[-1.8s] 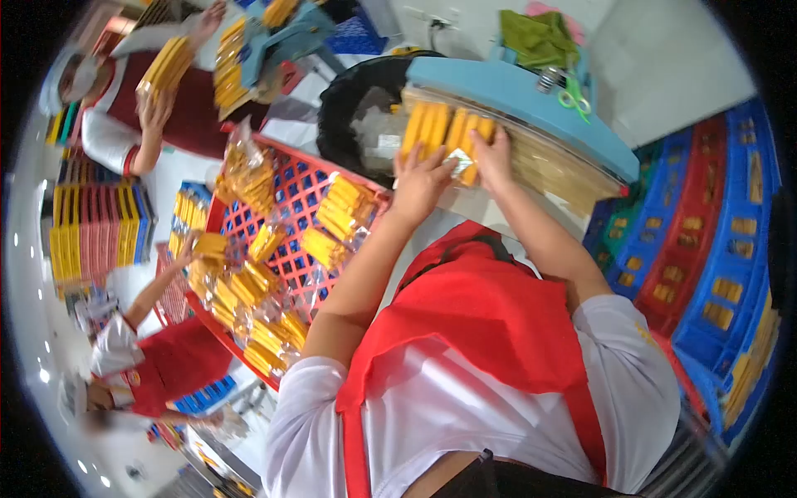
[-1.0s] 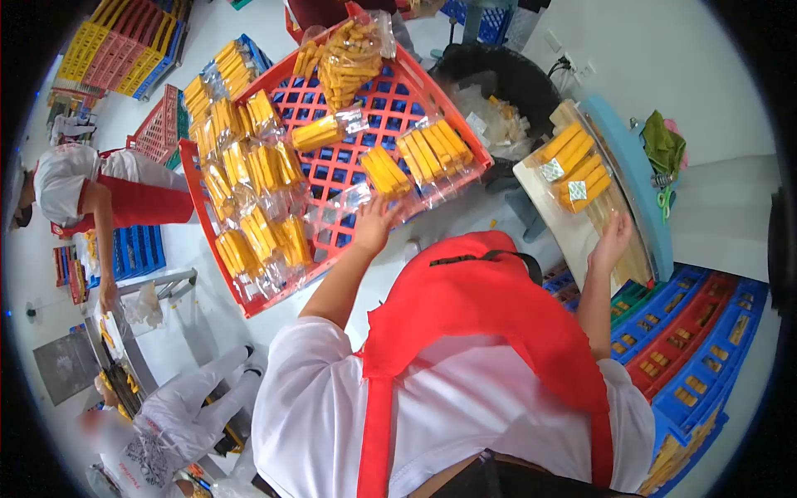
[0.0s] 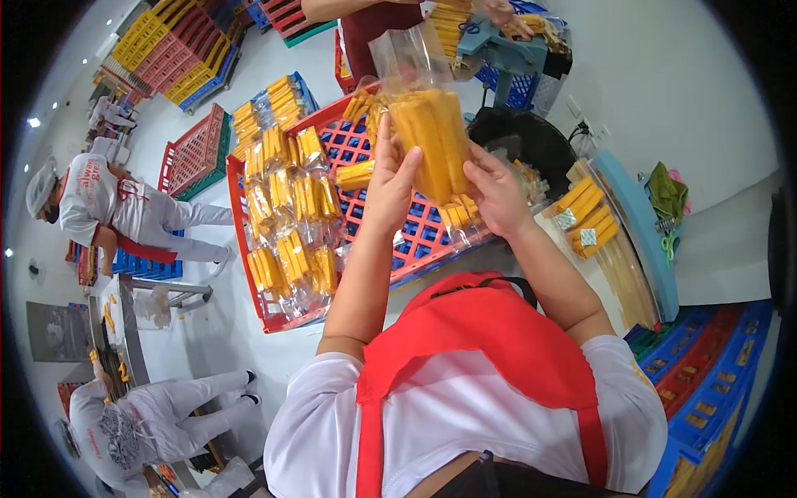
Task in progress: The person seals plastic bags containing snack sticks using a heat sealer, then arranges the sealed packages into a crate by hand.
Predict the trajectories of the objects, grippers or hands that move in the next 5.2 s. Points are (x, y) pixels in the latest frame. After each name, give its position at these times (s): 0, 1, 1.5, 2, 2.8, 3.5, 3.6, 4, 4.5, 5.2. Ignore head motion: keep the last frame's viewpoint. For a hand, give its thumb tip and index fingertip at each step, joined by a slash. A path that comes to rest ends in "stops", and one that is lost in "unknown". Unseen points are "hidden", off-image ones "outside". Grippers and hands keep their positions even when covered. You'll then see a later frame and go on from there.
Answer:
clear bag of yellow snack sticks: (430, 139) (443, 153) (421, 164) (542, 185) (624, 280) (605, 294) (600, 300) (595, 303) (590, 300) (595, 290)
left hand: (425, 153)/(389, 115) (429, 149)/(404, 121) (427, 146)/(470, 141) (583, 198)/(564, 141) (659, 277)/(657, 274) (656, 286)/(656, 287) (654, 282)/(656, 284) (650, 282)/(657, 286) (644, 291)/(647, 289) (638, 271)/(635, 266)
right hand: (470, 160)/(454, 138) (496, 172)/(476, 149) (441, 119)/(430, 128) (613, 197)/(619, 162) (670, 298)/(668, 295) (664, 303)/(663, 303) (661, 302)/(663, 302) (651, 301)/(651, 296) (649, 299)/(646, 295) (647, 290)/(643, 290)

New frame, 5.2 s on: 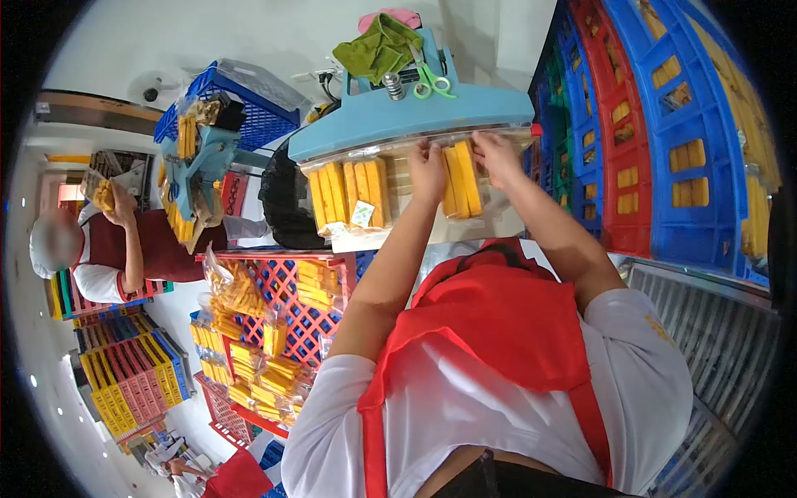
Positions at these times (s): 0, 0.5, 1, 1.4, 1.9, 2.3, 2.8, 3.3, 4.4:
clear bag of yellow snack sticks: (460, 179) (438, 181) (399, 189) (434, 208) (442, 225) (442, 223) (449, 220) (444, 215) (446, 177)
left hand: (440, 144)/(435, 141) (439, 196)/(425, 167) (407, 223)/(403, 197) (432, 205)/(417, 188) (430, 181)/(431, 185) (426, 190)/(433, 187) (441, 177)/(444, 160) (439, 174)/(440, 153) (440, 141)/(433, 135)
right hand: (472, 137)/(470, 143) (445, 157)/(448, 148) (411, 159)/(421, 148) (444, 173)/(448, 159) (452, 182)/(455, 178) (453, 175)/(449, 159) (453, 180)/(449, 181) (452, 178)/(451, 179) (456, 149)/(459, 144)

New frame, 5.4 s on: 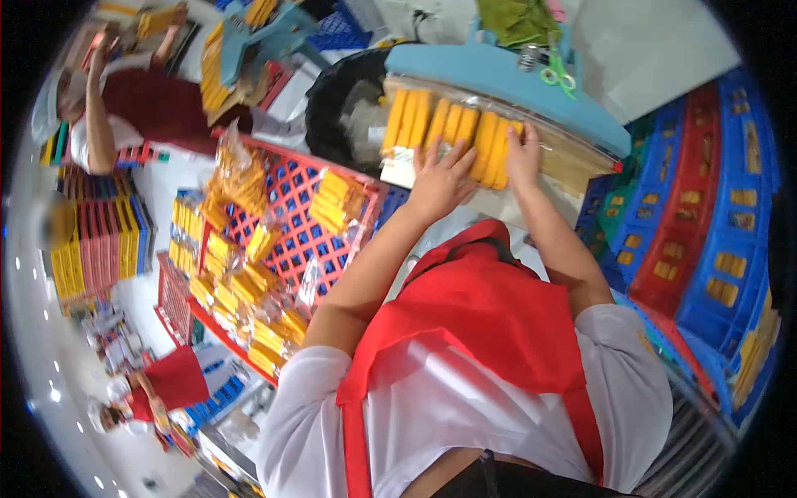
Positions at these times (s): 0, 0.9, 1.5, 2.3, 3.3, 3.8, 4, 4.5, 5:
clear bag of yellow snack sticks: (340, 190) (335, 190) (284, 208) (261, 219) (312, 177) (365, 185) (394, 191) (574, 183) (580, 206)
left hand: (472, 187)/(475, 152) (348, 207)/(349, 196) (193, 214)/(190, 195) (273, 281)/(213, 215) (258, 201)/(285, 163) (304, 195)/(330, 148) (322, 192)/(364, 143) (571, 191)/(585, 148) (587, 187)/(589, 184)
right hand: (510, 128)/(520, 121) (497, 158)/(499, 143) (303, 196)/(282, 227) (290, 251)/(261, 199) (324, 207)/(315, 151) (356, 195)/(361, 129) (412, 162)/(408, 103) (612, 195)/(613, 158) (607, 219)/(605, 213)

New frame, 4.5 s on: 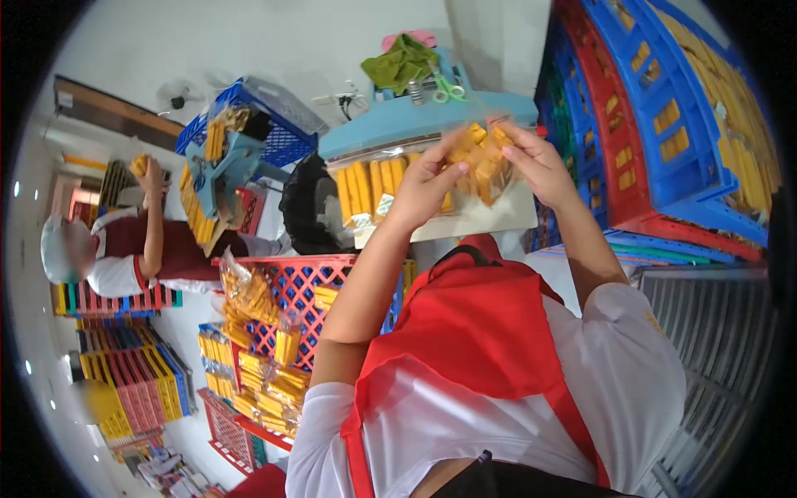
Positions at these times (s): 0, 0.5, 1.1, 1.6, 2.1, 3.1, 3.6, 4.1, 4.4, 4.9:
clear bag of yellow snack sticks: (481, 162) (526, 165) (530, 142) (535, 149) (512, 177) (516, 186) (520, 181) (519, 184) (518, 179) (511, 169)
left hand: (468, 167)/(463, 129) (497, 159)/(500, 156) (499, 155)/(502, 141) (489, 127)/(484, 115) (482, 151)/(480, 141) (484, 155)/(472, 146) (491, 163)/(497, 150) (501, 169)/(506, 157) (496, 159)/(496, 150) (494, 148)/(493, 148)
right hand: (505, 148)/(491, 121) (529, 172)/(525, 169) (535, 147)/(530, 131) (526, 125)/(521, 105) (508, 152)/(504, 127) (508, 153)/(509, 134) (511, 151)/(509, 132) (507, 167)/(504, 172) (515, 157)/(510, 161) (512, 139)/(510, 143)

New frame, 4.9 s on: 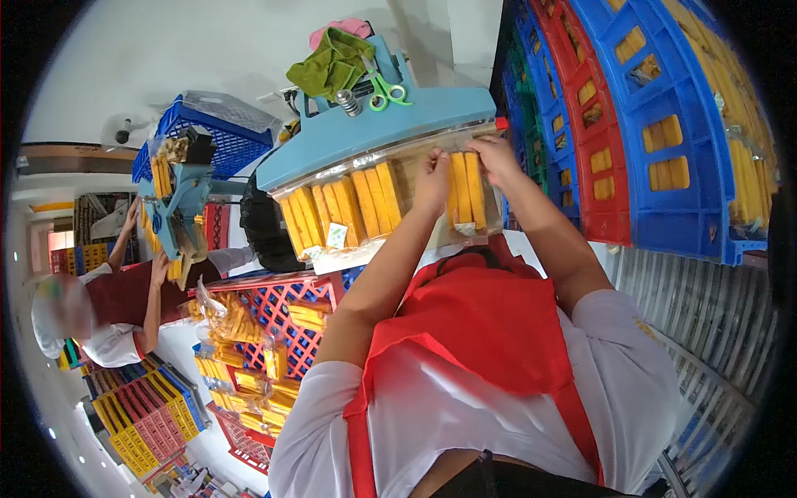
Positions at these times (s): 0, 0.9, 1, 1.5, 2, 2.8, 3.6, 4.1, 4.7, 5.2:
clear bag of yellow snack sticks: (464, 189) (418, 189) (417, 189) (413, 179) stops
clear bag of yellow snack sticks: (309, 317) (309, 317) (309, 317) (309, 317) (269, 319) (218, 357) (227, 335) (245, 329) (452, 192) (481, 193)
left hand: (446, 154)/(445, 152) (354, 274)/(350, 257) (330, 294)/(324, 279) (326, 346)/(313, 335) (239, 326)/(247, 322) (200, 401)/(173, 354) (208, 347)/(204, 321) (219, 327)/(224, 316) (433, 195)/(409, 143) (467, 187)/(464, 170)
right hand: (466, 139)/(465, 142) (422, 158)/(421, 152) (423, 156)/(424, 149) (450, 152)/(453, 147) (310, 273)/(311, 265) (228, 348)/(227, 357) (224, 361)/(195, 332) (205, 349)/(204, 314) (471, 201)/(487, 142) (500, 189)/(498, 176)

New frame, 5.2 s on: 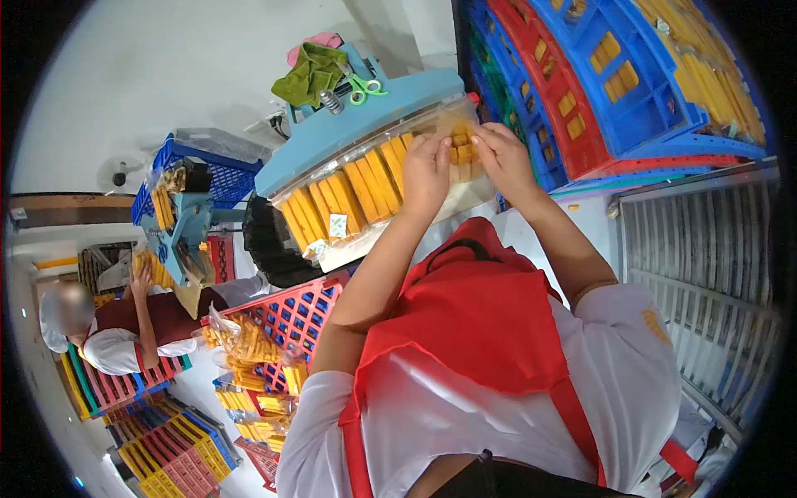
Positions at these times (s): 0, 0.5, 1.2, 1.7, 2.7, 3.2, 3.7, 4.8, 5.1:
clear bag of yellow snack sticks: (462, 149) (471, 167) (472, 164) (479, 167) (464, 137) (447, 145) (439, 155) (429, 164) (429, 164)
left hand: (447, 143)/(442, 132) (457, 164)/(461, 162) (454, 138)/(465, 128) (459, 136)/(465, 120) (441, 118)/(431, 117) (424, 177)/(407, 159) (300, 324)/(296, 316) (329, 371)/(326, 369) (308, 340)/(306, 338)
right hand: (477, 140)/(474, 131) (487, 160)/(481, 157) (470, 131)/(465, 110) (470, 132)/(469, 136) (455, 117)/(453, 114) (442, 128)/(438, 120) (442, 127)/(441, 120) (395, 104)/(414, 101) (332, 175)/(329, 158)

